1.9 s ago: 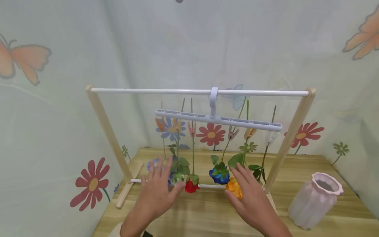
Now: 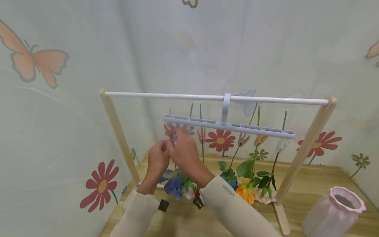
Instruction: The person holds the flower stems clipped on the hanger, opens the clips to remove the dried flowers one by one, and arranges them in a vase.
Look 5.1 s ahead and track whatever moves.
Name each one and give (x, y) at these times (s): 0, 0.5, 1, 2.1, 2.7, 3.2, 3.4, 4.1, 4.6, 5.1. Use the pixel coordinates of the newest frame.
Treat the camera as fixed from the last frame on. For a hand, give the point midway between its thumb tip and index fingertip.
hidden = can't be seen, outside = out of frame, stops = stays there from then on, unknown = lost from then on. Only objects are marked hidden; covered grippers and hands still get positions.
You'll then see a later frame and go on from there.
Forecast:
blue iris flower: (175, 183) (176, 185) (174, 186) (174, 184) (174, 180) (174, 178) (176, 178) (164, 171) (167, 175) (168, 176)
left hand: (170, 143) (169, 143) (170, 146) (169, 146) (167, 145) (165, 143) (172, 144) (199, 161) (202, 170) (203, 173)
right hand: (165, 135) (165, 131) (167, 129) (167, 131) (167, 131) (174, 133) (180, 136) (199, 160) (205, 165) (207, 170)

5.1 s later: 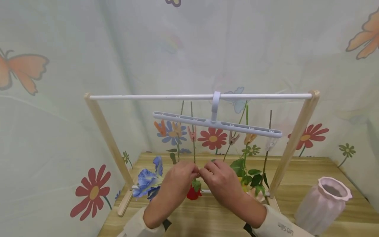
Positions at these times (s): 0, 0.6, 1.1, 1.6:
blue iris flower: (151, 180) (175, 156) (227, 126) (301, 110)
left hand: (194, 173) (202, 173) (182, 153) (175, 141)
right hand: (198, 170) (217, 160) (247, 153) (294, 147)

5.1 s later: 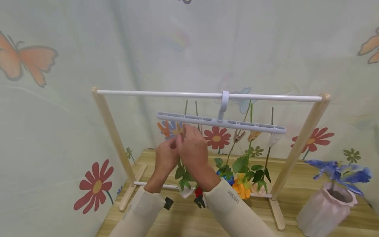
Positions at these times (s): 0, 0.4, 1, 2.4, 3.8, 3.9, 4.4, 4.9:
white rose: (184, 174) (185, 177) (184, 182) (184, 183) (174, 193) (173, 193) (176, 164) (151, 173)
left hand: (180, 141) (178, 142) (178, 146) (180, 149) (176, 168) (176, 168) (175, 163) (181, 162)
right hand: (177, 131) (178, 127) (177, 130) (179, 132) (182, 132) (182, 133) (184, 154) (186, 162)

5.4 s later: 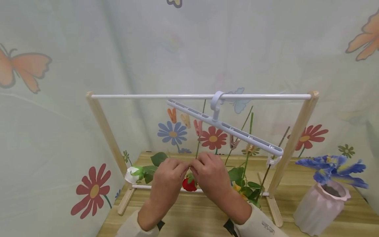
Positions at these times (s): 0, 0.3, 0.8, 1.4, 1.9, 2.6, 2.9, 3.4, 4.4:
white rose: (147, 172) (150, 171) (153, 166) (178, 135) (212, 123) (293, 112) (342, 113) (360, 128) (354, 161)
left hand: (185, 164) (188, 165) (192, 165) (195, 167) (195, 153) stops
right hand: (187, 163) (190, 163) (194, 164) (208, 156) (233, 151) (286, 146) (326, 145) (343, 161) (355, 165)

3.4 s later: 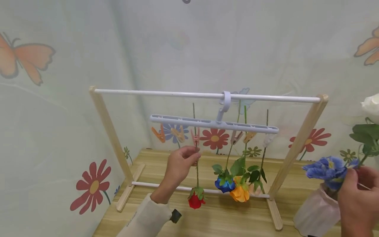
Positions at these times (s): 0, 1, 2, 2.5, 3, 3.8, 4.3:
white rose: (368, 133) (361, 166) (337, 168) stops
red rose: (197, 186) (199, 184) (204, 186) (206, 187) (204, 187) (202, 188) (195, 194)
left hand: (197, 152) (197, 151) (198, 150) (199, 150) (198, 152) (197, 153) (198, 160)
right hand: (349, 166) (361, 170) (222, 144) (196, 135) (194, 132) stops

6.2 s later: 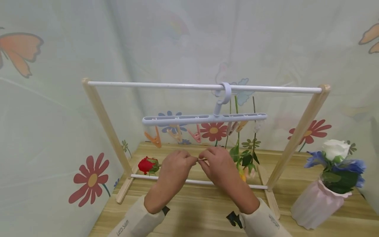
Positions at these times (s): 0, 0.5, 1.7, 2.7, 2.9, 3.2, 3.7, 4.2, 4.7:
red rose: (154, 165) (158, 162) (183, 152) (222, 163) (231, 159) (252, 150) (305, 139) (373, 117) outside
left hand: (193, 161) (197, 164) (205, 168) (209, 152) (213, 148) (218, 143) (225, 143) (222, 144) (220, 145)
right hand: (195, 158) (199, 164) (218, 164) (248, 183) (252, 184) (263, 179) (297, 174) (344, 159) (357, 155)

